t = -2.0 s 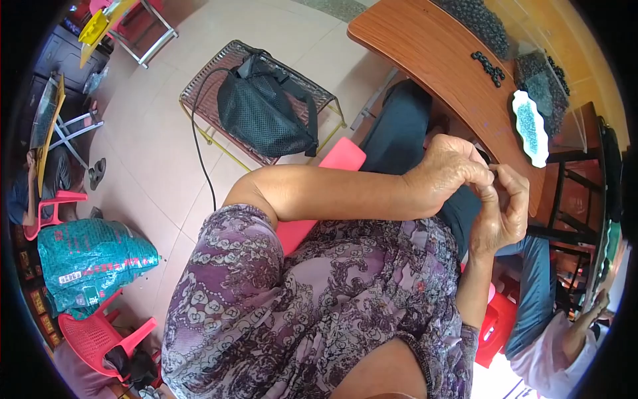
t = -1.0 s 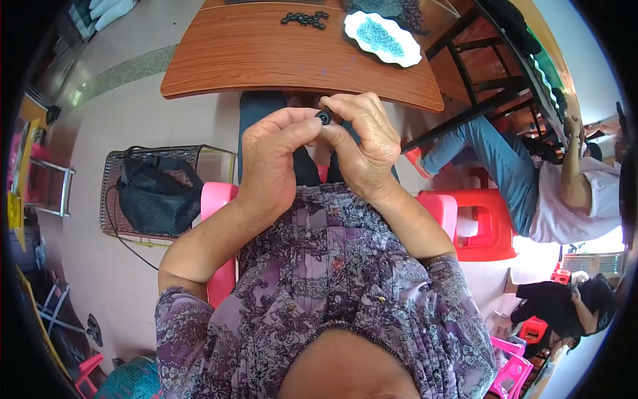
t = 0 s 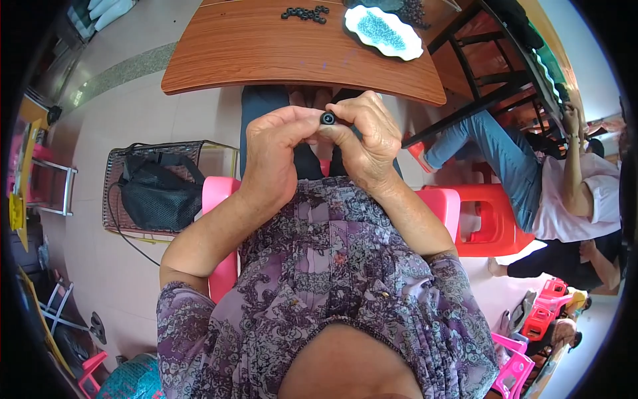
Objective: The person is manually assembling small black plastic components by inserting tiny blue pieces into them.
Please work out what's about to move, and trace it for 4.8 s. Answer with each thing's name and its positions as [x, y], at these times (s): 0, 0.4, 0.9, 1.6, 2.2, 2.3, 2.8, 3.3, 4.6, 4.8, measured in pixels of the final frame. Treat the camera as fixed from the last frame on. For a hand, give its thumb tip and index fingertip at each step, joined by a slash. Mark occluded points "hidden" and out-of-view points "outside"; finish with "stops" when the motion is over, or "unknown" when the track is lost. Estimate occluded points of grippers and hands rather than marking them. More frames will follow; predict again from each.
black plastic ring: [284, 16] [284, 16] [284, 16] [284, 16] [294, 27] [312, 35] [343, 41] [346, 38] [341, 51] [341, 51]
left hand: [312, 120]/[324, 117] [318, 112]/[320, 116] [304, 26]/[303, 27] outside [291, 29]/[287, 31] [307, 35]/[311, 38] [330, 42]/[338, 46] [335, 41]/[340, 43] [332, 56]/[337, 58] [332, 55]/[334, 59]
right hand: [324, 127]/[337, 112] [325, 118]/[329, 103] [348, 67]/[343, 56] [344, 90]/[338, 81] [339, 86]/[334, 77] [342, 72]/[339, 63] [347, 54]/[346, 40] [348, 53]/[352, 36] [397, 53]/[394, 50] [394, 45]/[393, 41]

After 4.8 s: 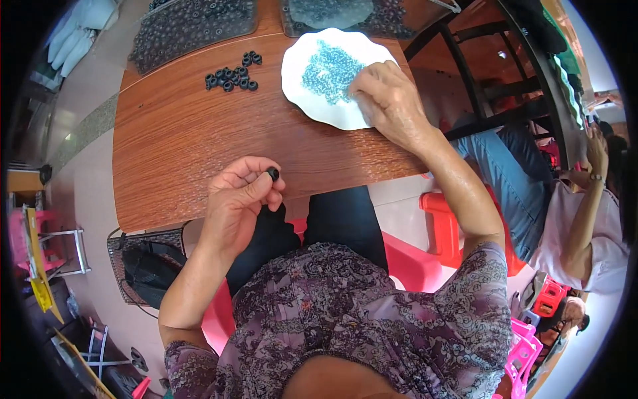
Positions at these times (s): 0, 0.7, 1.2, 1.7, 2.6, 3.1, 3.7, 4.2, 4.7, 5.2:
black plastic ring: [272, 174] [270, 171] [267, 204] [245, 223] [210, 201] [186, 199] [203, 189] [231, 139] [239, 129] [239, 139]
black plastic ring: [209, 84] [209, 84] [209, 84] [209, 84] [209, 84] hidden hidden [242, 128] [244, 125] [247, 135]
tiny translucent blue piece: hidden [361, 100] [283, 200] [254, 218] [218, 195] [197, 193] [211, 186] [239, 138] hidden hidden
left hand: [265, 171]/[272, 167] [264, 173]/[268, 165] [262, 202]/[270, 189] [245, 219]/[251, 204] [210, 199]/[222, 191] [190, 199]/[199, 188] [202, 190]/[211, 182] [228, 142]/[240, 133] [237, 133]/[249, 122] [244, 140]/[251, 132]
right hand: [361, 94]/[358, 88] [366, 106]/[364, 97] [292, 201]/[286, 194] [264, 219]/[260, 216] [241, 159]/[228, 151] [221, 86]/[215, 85] [225, 99]/[227, 96] [257, 129]/[249, 117] [260, 127]/[254, 115] [267, 132]/[257, 123]

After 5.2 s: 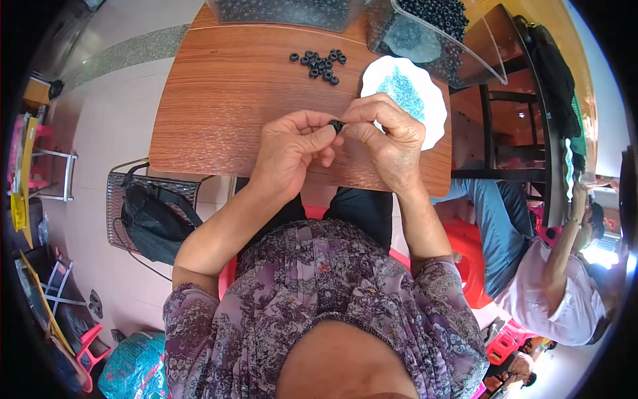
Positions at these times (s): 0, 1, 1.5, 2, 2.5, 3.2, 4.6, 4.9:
black plastic ring: [294, 57] [294, 57] [294, 57] [294, 57] [294, 57] hidden [356, 135] [353, 135]
left hand: [331, 126]/[335, 122] [321, 126]/[327, 124] [318, 124]/[322, 122] [317, 122]/[324, 124] outside [290, 66]/[289, 56] [348, 132]/[350, 134] [345, 135]/[349, 135]
right hand: [351, 128]/[350, 119] [337, 134]/[341, 118] [329, 130]/[331, 121] [328, 134]/[331, 118] [364, 135]/[364, 128] [353, 144]/[353, 140] [415, 130]/[415, 122] [427, 131]/[424, 124]

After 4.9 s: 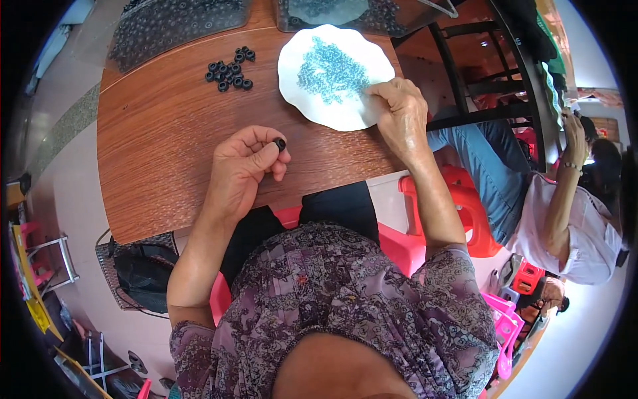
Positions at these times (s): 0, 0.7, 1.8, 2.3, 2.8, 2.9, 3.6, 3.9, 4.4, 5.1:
black plastic ring: [279, 144] hidden [272, 146] [257, 140] [249, 136] [244, 134] [210, 121] [211, 120] [210, 120] [239, 133]
black plastic ring: [222, 87] [222, 87] [222, 87] [222, 87] [222, 87] [222, 87] [222, 87] [222, 87] [222, 87] [256, 121]
tiny translucent blue piece: hidden hidden [280, 142] hidden hidden hidden [219, 117] [219, 116] [218, 115] [247, 129]
right hand: [376, 99]/[370, 92] [361, 101]/[359, 98] [286, 138]/[284, 132] [276, 135]/[276, 131] [271, 139]/[261, 132] [268, 141]/[256, 130] [258, 76]/[251, 72] [259, 69]/[254, 63] [249, 74]/[251, 68] [262, 123]/[259, 106]

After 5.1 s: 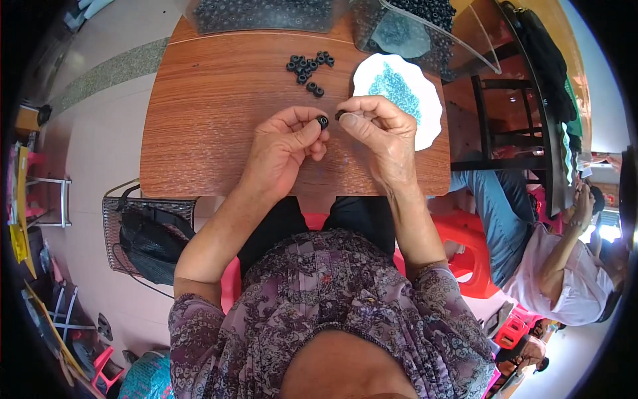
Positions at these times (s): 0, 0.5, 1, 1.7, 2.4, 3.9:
black plastic ring: [322, 122] [329, 127] [333, 130] [334, 134] hidden hidden
black plastic ring: [341, 116] [340, 127] [342, 129] [336, 134] hidden hidden
left hand: [314, 121]/[322, 117] [324, 127]/[329, 120] [333, 133]/[334, 125] [326, 136]/[329, 132] [322, 128]/[327, 128] [283, 75]/[287, 61]
right hand: [344, 120]/[345, 105] [343, 131]/[344, 118] [344, 135]/[349, 123] [339, 140]/[341, 124] [332, 130]/[336, 130] [362, 143]/[363, 132]

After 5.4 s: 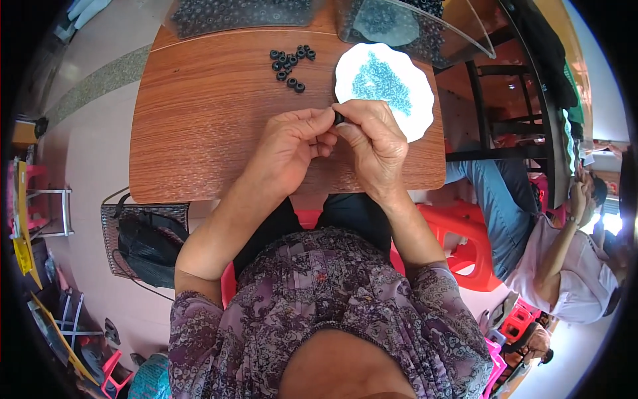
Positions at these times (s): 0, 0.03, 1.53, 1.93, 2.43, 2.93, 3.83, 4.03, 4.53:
black plastic ring: [338, 118] [339, 118] [324, 120] [325, 119] [325, 116] [326, 120] [301, 101] [238, 76] [238, 77]
tiny translucent blue piece: hidden hidden hidden [367, 98] [336, 118] [332, 119] [258, 81] [243, 75] [242, 76]
left hand: [325, 112]/[336, 119] [324, 112]/[336, 119] [318, 115]/[324, 121] [317, 115]/[325, 115] [318, 114]/[327, 109] [325, 121]/[328, 113] [296, 101]/[304, 96] [240, 77]/[248, 74] [235, 77]/[242, 75]
right hand: [344, 125]/[342, 109] [344, 126]/[342, 109] [375, 93]/[371, 87] [371, 101]/[369, 95] [344, 114]/[342, 107] [337, 115]/[336, 109] [333, 105]/[334, 102] [320, 84]/[319, 79] [304, 70]/[297, 64]

